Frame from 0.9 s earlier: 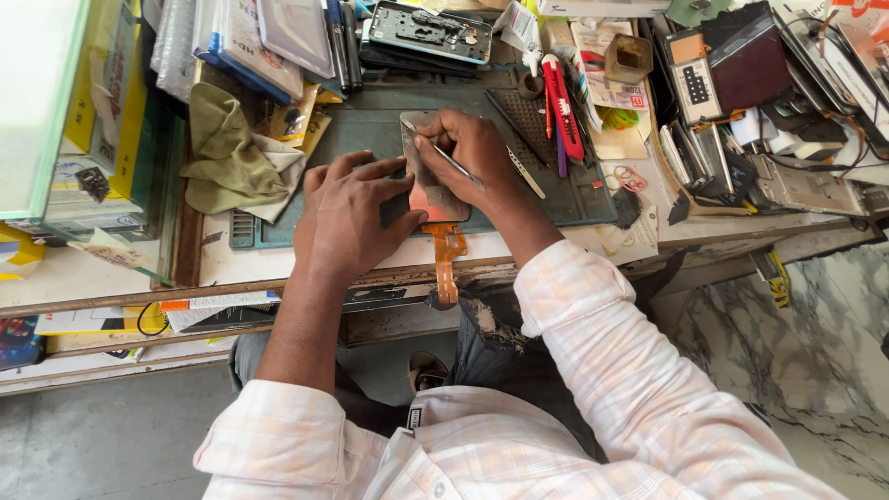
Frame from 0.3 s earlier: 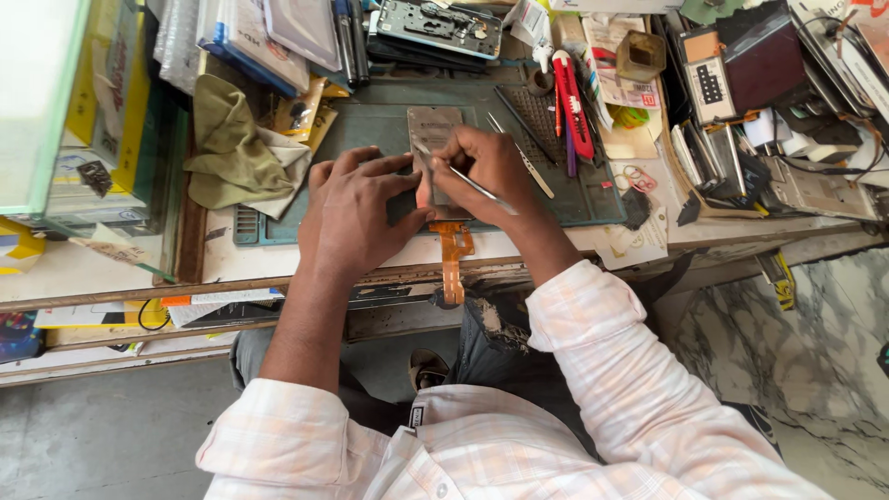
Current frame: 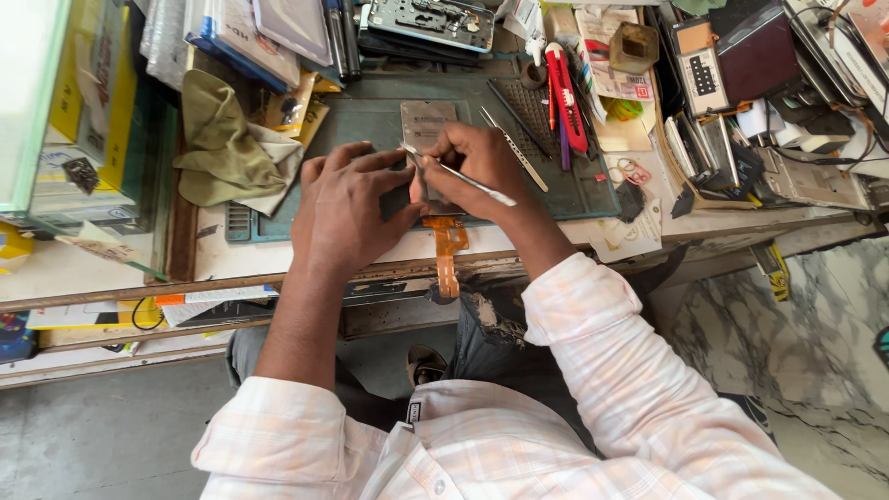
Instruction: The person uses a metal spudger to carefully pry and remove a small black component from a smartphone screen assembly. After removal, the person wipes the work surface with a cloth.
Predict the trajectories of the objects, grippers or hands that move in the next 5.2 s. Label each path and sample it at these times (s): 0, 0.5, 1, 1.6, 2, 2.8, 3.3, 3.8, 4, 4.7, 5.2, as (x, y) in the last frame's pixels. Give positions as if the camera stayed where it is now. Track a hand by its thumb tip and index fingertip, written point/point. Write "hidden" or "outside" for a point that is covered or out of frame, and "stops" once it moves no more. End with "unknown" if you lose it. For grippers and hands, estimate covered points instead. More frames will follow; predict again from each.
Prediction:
smartphone screen assembly with orange flex cable: (431, 157) (430, 157) (431, 157) (436, 158) (439, 175) (316, 334) (97, 422) (110, 382) (88, 392) (196, 442) (251, 429)
thin metal spudger: (458, 175) (453, 170) (479, 182) (510, 200) (524, 210) (426, 348) (457, 328) (485, 307) (511, 253) (486, 101) (493, 101)
olive green cloth: (222, 143) (222, 143) (222, 143) (222, 143) (222, 143) (222, 143) (222, 143) (222, 143) (222, 143) (222, 143) (203, 127)
left hand: (417, 212)/(409, 174) (421, 213)/(409, 176) (419, 213)/(406, 181) (407, 203)/(403, 177) (422, 195)/(400, 191) (292, 363)/(317, 338) (93, 433)/(100, 438) (137, 382)/(113, 393) (95, 389)/(101, 390) (195, 463)/(188, 431) (248, 449)/(240, 424)
right hand: (426, 163)/(437, 164) (422, 157)/(435, 156) (437, 174)/(447, 172) (470, 185)/(471, 180) (469, 202)/(479, 192) (369, 362)/(377, 343) (406, 321)/(411, 308) (431, 296)/(437, 284) (464, 228)/(466, 216) (466, 108)/(492, 94) (215, 134)/(211, 124)

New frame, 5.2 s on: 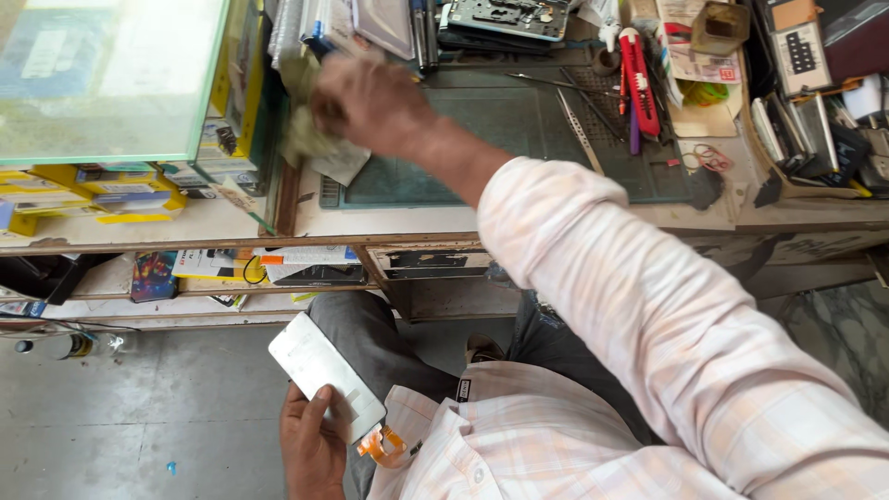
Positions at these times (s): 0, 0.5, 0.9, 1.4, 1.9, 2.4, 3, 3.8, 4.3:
smartphone screen assembly with orange flex cable: (326, 376) (324, 367) (323, 371) (321, 368) (318, 369) (315, 371) (312, 381) (312, 375) (329, 354)
olive green cloth: (308, 111) (408, 97) (478, 88) (448, 90) (527, 129) (538, 151) (444, 146) (404, 218) (620, 205)
left hand: (323, 393)/(318, 372) (322, 379)/(318, 361) (322, 384)/(319, 363) (321, 380)/(318, 359) (319, 381)/(315, 359) (314, 383)/(310, 362) (312, 392)/(310, 370) (312, 387)/(310, 366) (329, 368)/(326, 346)

